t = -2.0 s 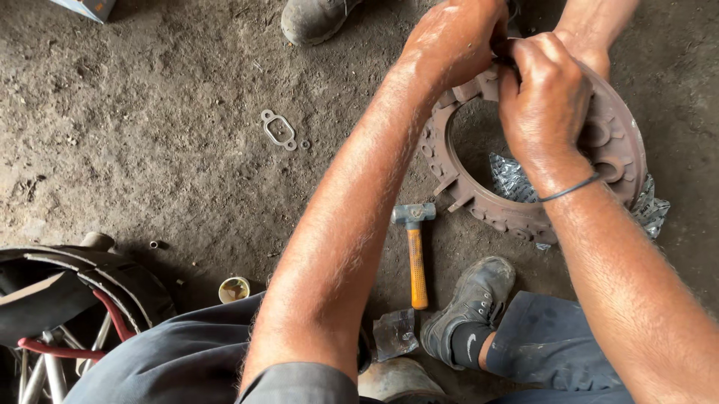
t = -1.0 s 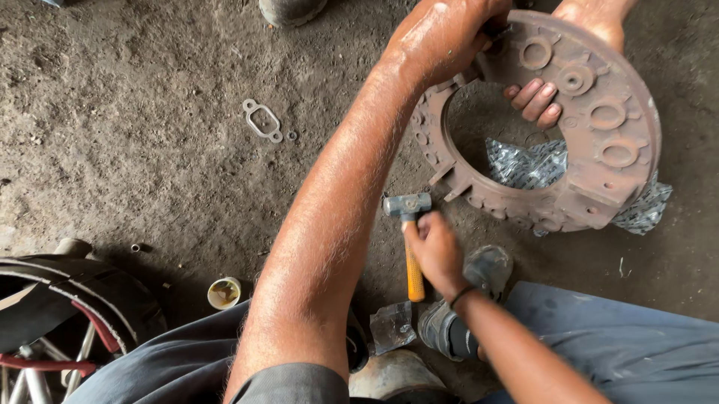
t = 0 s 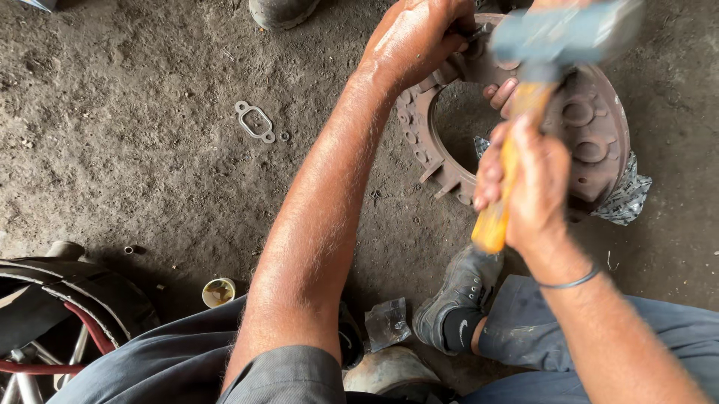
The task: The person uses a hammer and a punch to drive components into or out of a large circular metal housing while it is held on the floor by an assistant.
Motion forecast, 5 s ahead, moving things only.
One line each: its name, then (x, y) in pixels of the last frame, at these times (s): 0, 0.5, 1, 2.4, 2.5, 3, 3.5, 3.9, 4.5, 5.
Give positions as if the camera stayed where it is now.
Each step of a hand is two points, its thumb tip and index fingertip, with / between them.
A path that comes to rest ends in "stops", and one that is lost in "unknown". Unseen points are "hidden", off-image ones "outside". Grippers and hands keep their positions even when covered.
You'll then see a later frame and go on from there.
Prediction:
hammer with yellow handle: (530, 107) (525, 90) (516, 84) (518, 85) (498, 87) (485, 87) (481, 88) (471, 90) (473, 93) (472, 110)
shiny steel pin: (476, 35) (468, 30) (459, 34) (459, 36) (451, 39) (411, 56) stops
left hand: (461, 46)/(465, 29) (451, 42)/(455, 26) (453, 44)/(456, 26) (448, 47)/(449, 32) (439, 48)/(445, 34) (410, 10)/(408, 3) (406, 37)/(420, 27) (411, 36)/(424, 25) (407, 42)/(422, 31) (401, 67)/(413, 42)
right hand: (531, 121)/(497, 142) (534, 72)/(496, 101) (525, 64)/(497, 104) (546, 59)/(495, 94) (513, 70)/(480, 107) (509, 68)/(481, 99) (514, 71)/(481, 100) (497, 75)/(475, 115) (519, 76)/(482, 104) (512, 97)/(477, 110)

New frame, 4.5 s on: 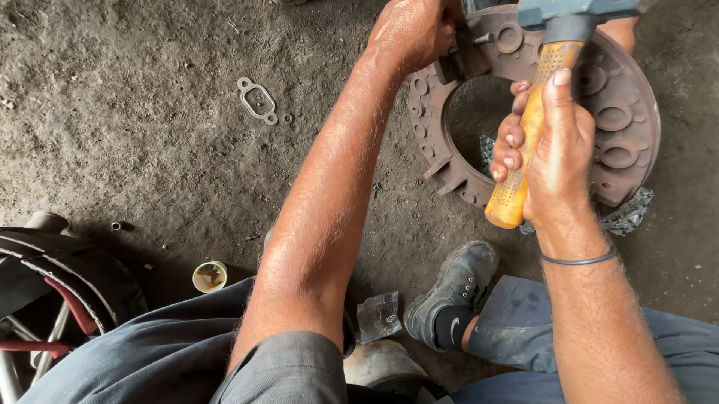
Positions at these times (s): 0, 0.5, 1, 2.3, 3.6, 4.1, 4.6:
hammer with yellow handle: (545, 90) (533, 107) (525, 125) (518, 140) (520, 110) (517, 110) (528, 108)
left hand: (439, 27)/(456, 17) (429, 53)/(445, 28) (443, 59)/(452, 33) (449, 60)/(457, 38) (443, 34)/(468, 19) (436, 27)/(462, 21) (433, 26)/(456, 22)
right hand: (570, 76)/(519, 101) (555, 98)/(511, 107) (546, 117)/(504, 141) (538, 131)/(499, 155) (540, 98)/(495, 131) (533, 94)/(492, 131) (556, 93)/(504, 131)

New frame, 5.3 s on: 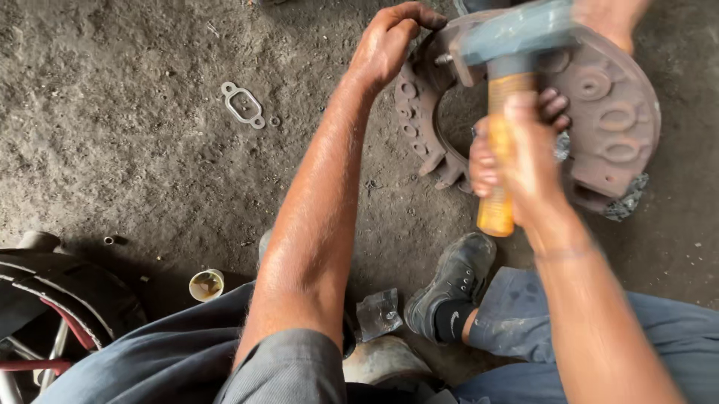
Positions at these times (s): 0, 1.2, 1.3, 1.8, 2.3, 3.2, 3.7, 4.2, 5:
hammer with yellow handle: (508, 103) (531, 247) (509, 265) (485, 276) (501, 261) (446, 271) (435, 258) stops
dark steel punch rod: hidden (385, 59) (385, 58) (380, 63) (367, 23) hidden hidden hidden hidden
left hand: (409, 30)/(437, 25) (365, 43)/(360, 44) (369, 55)/(364, 47) (364, 47)/(351, 29) outside (372, 90)/(369, 88) (433, 70)/(417, 77) (448, 63)/(417, 72) (446, 68)/(419, 80)
right hand: (527, 90)/(483, 136) (535, 230)/(511, 266) (510, 254)/(496, 287) (479, 287)/(487, 312) (492, 260)/(495, 286) (451, 296)/(447, 279) (454, 283)/(443, 259) stops

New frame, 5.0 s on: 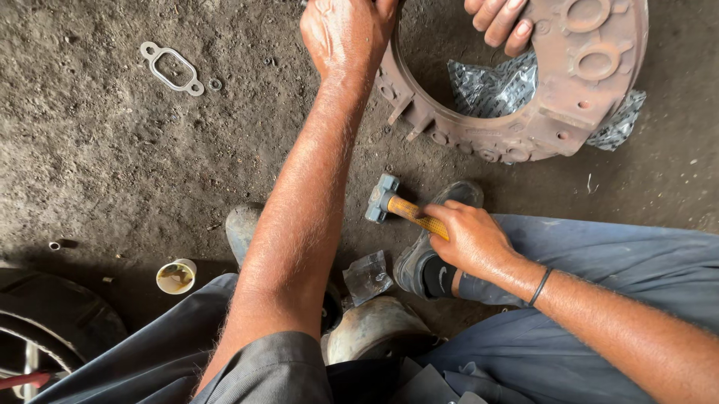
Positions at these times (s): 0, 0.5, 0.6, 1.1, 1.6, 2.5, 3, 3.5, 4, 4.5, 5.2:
hammer with yellow handle: (413, 213) (420, 214) (419, 213) (420, 213) (418, 217) (401, 209) (397, 207) (398, 207) (395, 206) (419, 215) (420, 217)
left hand: outside/(366, 0) outside/(366, 10) outside/(364, 5) outside (395, 12)/outside (533, 146)/(544, 115) (546, 89)/(537, 129) (553, 90)/(543, 131) (551, 95)/(544, 123) (416, 129)/(416, 124) (410, 136)/(410, 129)
right hand: (435, 236)/(427, 212) (438, 240)/(430, 215) (438, 240)/(429, 215) (438, 239)/(427, 216) (439, 241)/(424, 218) (436, 240)/(441, 238) (434, 237)/(440, 228) (438, 238)/(441, 231) (435, 238)/(441, 230) (437, 240)/(425, 216) (435, 240)/(423, 216)

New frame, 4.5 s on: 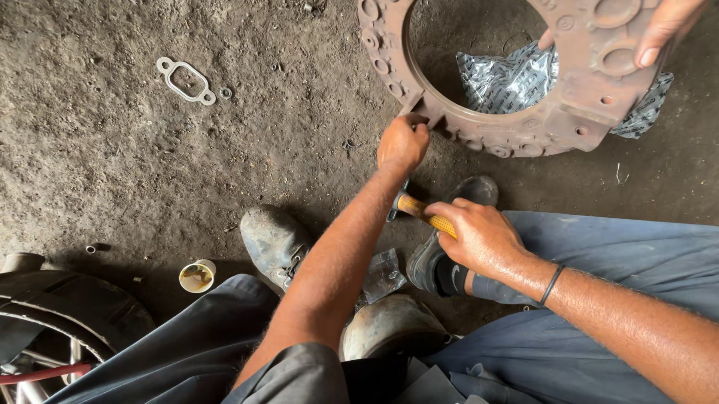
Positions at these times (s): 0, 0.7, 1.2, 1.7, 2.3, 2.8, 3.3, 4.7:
hammer with yellow handle: (425, 212) (425, 214) (424, 215) (418, 215) (420, 212) (418, 210) (412, 205) (517, 37)
left hand: (421, 126)/(421, 121) (416, 133)/(416, 126) (394, 115)/(394, 103) (367, 94)/(356, 94) outside outside outside outside
right hand: (444, 236)/(431, 213) (442, 237)/(429, 213) (443, 237)/(428, 215) (437, 238)/(424, 214) (435, 231)/(426, 205) (434, 230)/(424, 202) (419, 211)/(415, 201) (501, 79)/(477, 77)

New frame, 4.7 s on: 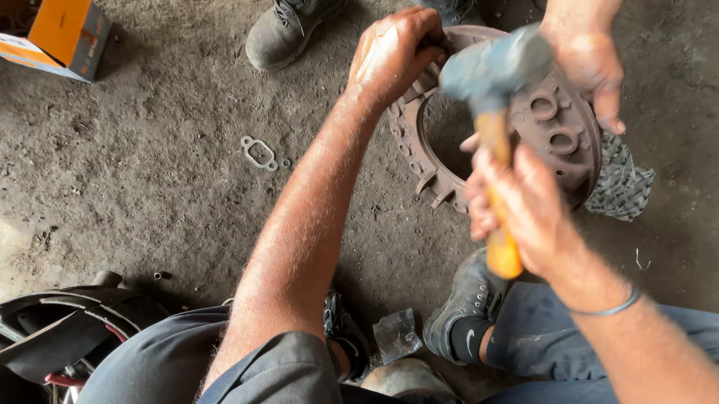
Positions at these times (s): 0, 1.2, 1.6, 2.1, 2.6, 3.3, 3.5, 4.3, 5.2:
hammer with yellow handle: (494, 140) (494, 89) (492, 80) (494, 85) (509, 77) (511, 78) (504, 79) (490, 86) (520, 65)
right hand: (484, 166)/(472, 165) (500, 70)/(477, 103) (498, 51)/(475, 91) (505, 61)/(478, 101) (525, 53)/(495, 90) (528, 47)/(495, 82) (515, 58)/(486, 97) (502, 60)/(473, 99) (541, 51)/(503, 83)

